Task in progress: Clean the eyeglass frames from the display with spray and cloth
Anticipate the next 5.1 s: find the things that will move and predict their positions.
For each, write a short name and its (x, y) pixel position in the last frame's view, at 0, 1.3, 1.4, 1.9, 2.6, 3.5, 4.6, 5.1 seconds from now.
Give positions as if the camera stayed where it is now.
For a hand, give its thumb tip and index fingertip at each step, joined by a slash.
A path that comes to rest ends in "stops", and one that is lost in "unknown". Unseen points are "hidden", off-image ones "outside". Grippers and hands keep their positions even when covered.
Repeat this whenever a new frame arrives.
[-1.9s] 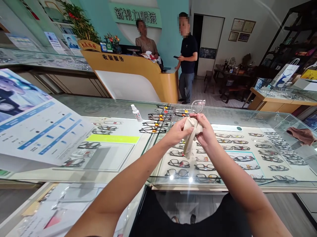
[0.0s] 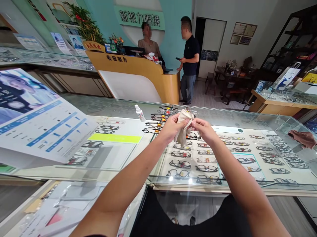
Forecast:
clear-framed eyeglasses: (190, 120) (195, 115) (197, 115) (193, 118) (210, 113) (201, 116) (196, 125) (194, 87)
beige cleaning cloth: (183, 125) (183, 118) (184, 118) (180, 116) (193, 160) stops
left hand: (193, 121)/(188, 119) (175, 102)/(187, 106) (175, 104)/(189, 104) (171, 103)/(180, 103) (191, 124)/(183, 131) (188, 115)/(185, 122) (198, 133)/(192, 112) (190, 96)/(169, 70)
right hand: (191, 121)/(190, 126) (196, 115)/(196, 121) (195, 118)/(196, 121) (194, 124)/(193, 126) (212, 111)/(212, 114) (206, 117)/(205, 119) (202, 127)/(204, 129) (216, 96)/(217, 85)

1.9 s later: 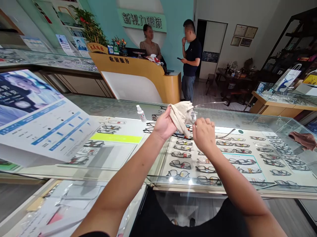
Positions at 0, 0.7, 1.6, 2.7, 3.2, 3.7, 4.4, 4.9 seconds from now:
clear-framed eyeglasses: (194, 118) (210, 113) (201, 116) (197, 125) (195, 88) (199, 70) (200, 73) (204, 76)
beige cleaning cloth: (181, 117) (193, 160) stops
left hand: (172, 104)/(181, 103) (191, 124)/(184, 131) (189, 116)/(186, 123) (198, 133)/(193, 112) (190, 97)/(170, 71) (194, 79)/(169, 52) (196, 82)/(168, 57) (198, 86)/(175, 62)
right hand: (194, 124)/(194, 126) (213, 112)/(213, 115) (206, 118)/(205, 120) (203, 127)/(205, 130) (216, 97)/(217, 87) (220, 89)/(231, 64) (220, 92)/(221, 73) (223, 94)/(223, 78)

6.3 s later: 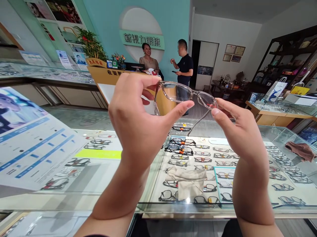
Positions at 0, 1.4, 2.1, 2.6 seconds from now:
clear-framed eyeglasses: (192, 95) (194, 86) (201, 90) (202, 92)
left hand: (192, 101)/(165, 83) (188, 102)/(167, 76) (202, 125)/(166, 66) (202, 116)/(168, 71)
right hand: (211, 108)/(204, 108) (213, 103)/(227, 70) (246, 89)/(227, 81) (246, 91)/(222, 79)

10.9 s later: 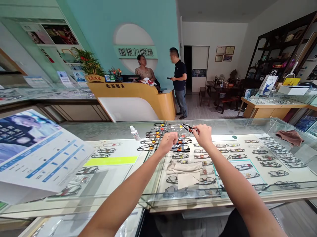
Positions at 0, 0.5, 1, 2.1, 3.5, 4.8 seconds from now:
black-framed eyeglasses: (190, 128) (189, 127) (190, 129) (183, 132) (184, 132) (180, 133)
left hand: (179, 131)/(172, 140) (182, 132)/(181, 139) (181, 132)/(178, 137) (183, 131)/(180, 132) (181, 134)/(181, 132) (181, 137)/(180, 135)
right hand: (193, 129)/(191, 129) (193, 129)/(191, 129) (191, 130)/(190, 128) (189, 134)/(182, 132) (188, 134)/(183, 132) (185, 137)/(180, 136)

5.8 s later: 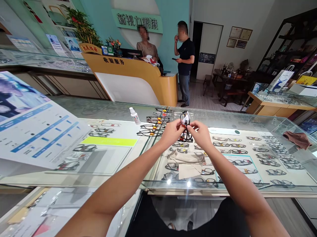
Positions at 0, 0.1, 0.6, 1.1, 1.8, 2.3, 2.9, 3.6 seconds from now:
black-framed eyeglasses: (186, 124) (185, 125) (189, 126) (197, 127) (197, 128) (197, 127) (198, 120) (189, 126)
left hand: (185, 127)/(185, 126) (184, 127)/(185, 126) (178, 123)/(181, 122) (177, 122)/(181, 119) (179, 125)/(182, 121) (176, 124)/(181, 120) (183, 122)/(179, 128) (189, 126)/(186, 127)
right hand: (188, 126)/(188, 128) (187, 127)/(188, 129) (189, 126)/(192, 130) (198, 127)/(200, 130) (197, 127)/(201, 131) (197, 126)/(201, 130) (198, 120)/(201, 123) (189, 126)/(192, 130)

